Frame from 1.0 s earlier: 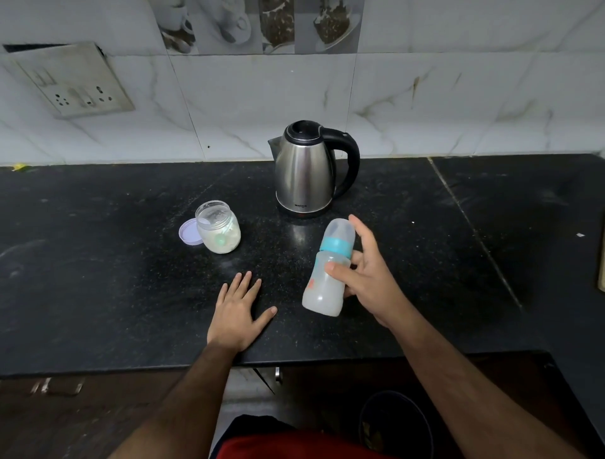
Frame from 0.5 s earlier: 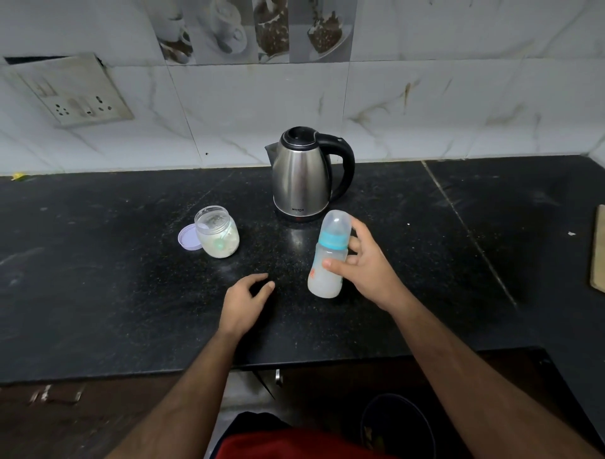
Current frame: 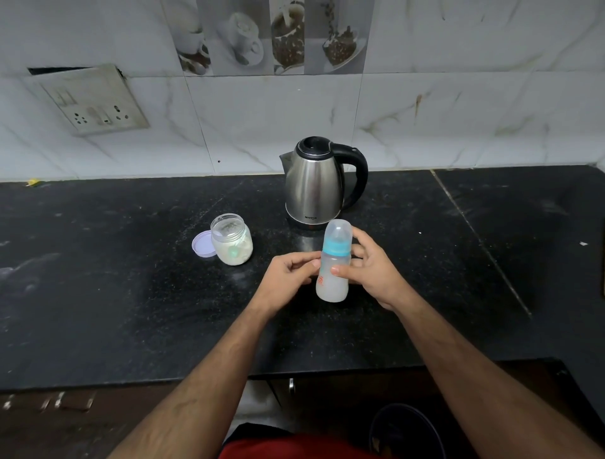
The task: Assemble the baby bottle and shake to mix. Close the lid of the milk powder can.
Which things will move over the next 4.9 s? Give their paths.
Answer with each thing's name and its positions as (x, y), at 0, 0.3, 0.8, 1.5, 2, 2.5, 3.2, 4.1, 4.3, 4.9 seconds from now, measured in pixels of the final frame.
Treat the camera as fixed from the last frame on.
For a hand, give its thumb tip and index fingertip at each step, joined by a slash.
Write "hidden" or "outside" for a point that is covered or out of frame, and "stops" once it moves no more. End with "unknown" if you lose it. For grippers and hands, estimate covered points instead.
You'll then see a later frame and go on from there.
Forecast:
baby bottle with teal collar: (335, 262) (330, 260) (335, 228) (336, 223) stops
clear milk powder jar: (232, 240) (232, 240) (232, 240) (232, 240) (232, 240) (232, 240) (232, 239) (250, 240) (256, 243) (251, 237)
lavender jar lid: (205, 244) (205, 244) (205, 244) (205, 244) (205, 244) (205, 244) (205, 244) (214, 242) (217, 240) (239, 197)
left hand: (317, 263)/(324, 253) (314, 260)/(322, 251) (321, 238)/(328, 221) (327, 238)/(326, 219) (284, 267)/(286, 255) (208, 267)/(206, 257) (232, 250)/(224, 224) (217, 255)/(209, 221) (222, 252)/(213, 223) (229, 191)/(235, 196)
right hand: (330, 271)/(338, 229) (327, 273)/(331, 240) (333, 241)/(336, 212) (337, 238)/(341, 210) (309, 263)/(315, 251) (244, 264)/(255, 240) (227, 268)/(243, 226) (233, 265)/(259, 229) (241, 268)/(267, 230) (236, 257)/(261, 225)

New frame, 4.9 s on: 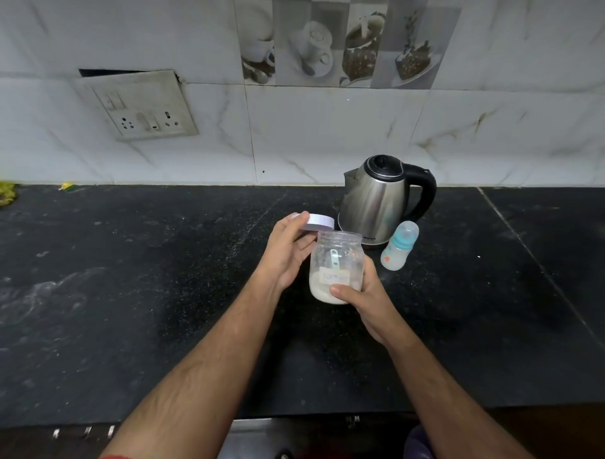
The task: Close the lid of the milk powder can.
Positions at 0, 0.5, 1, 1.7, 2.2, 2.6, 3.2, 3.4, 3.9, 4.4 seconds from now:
clear milk powder jar: (337, 268) (338, 274) (337, 275) (338, 275) (333, 275) (333, 282) (333, 285) (333, 287) (352, 291) (356, 262)
lavender jar lid: (317, 221) (333, 234) (335, 233) (339, 230) (332, 235) (336, 239) (339, 245) (338, 252) (352, 264) (357, 244)
left hand: (312, 216)/(312, 220) (332, 231)/(352, 227) (346, 224)/(362, 231) (343, 226)/(351, 214) (356, 232)/(341, 217) (363, 241)/(345, 230) (363, 248)/(344, 233) (350, 235)/(334, 218) (339, 281)/(340, 273) (352, 260)/(341, 241)
right hand: (328, 292)/(341, 252) (340, 283)/(338, 256) (337, 281)/(334, 256) (337, 286)/(327, 254) (317, 294)/(344, 245) (322, 300)/(338, 255) (317, 294)/(332, 256) (318, 301)/(336, 261) (340, 307)/(361, 268) (351, 277)/(363, 245)

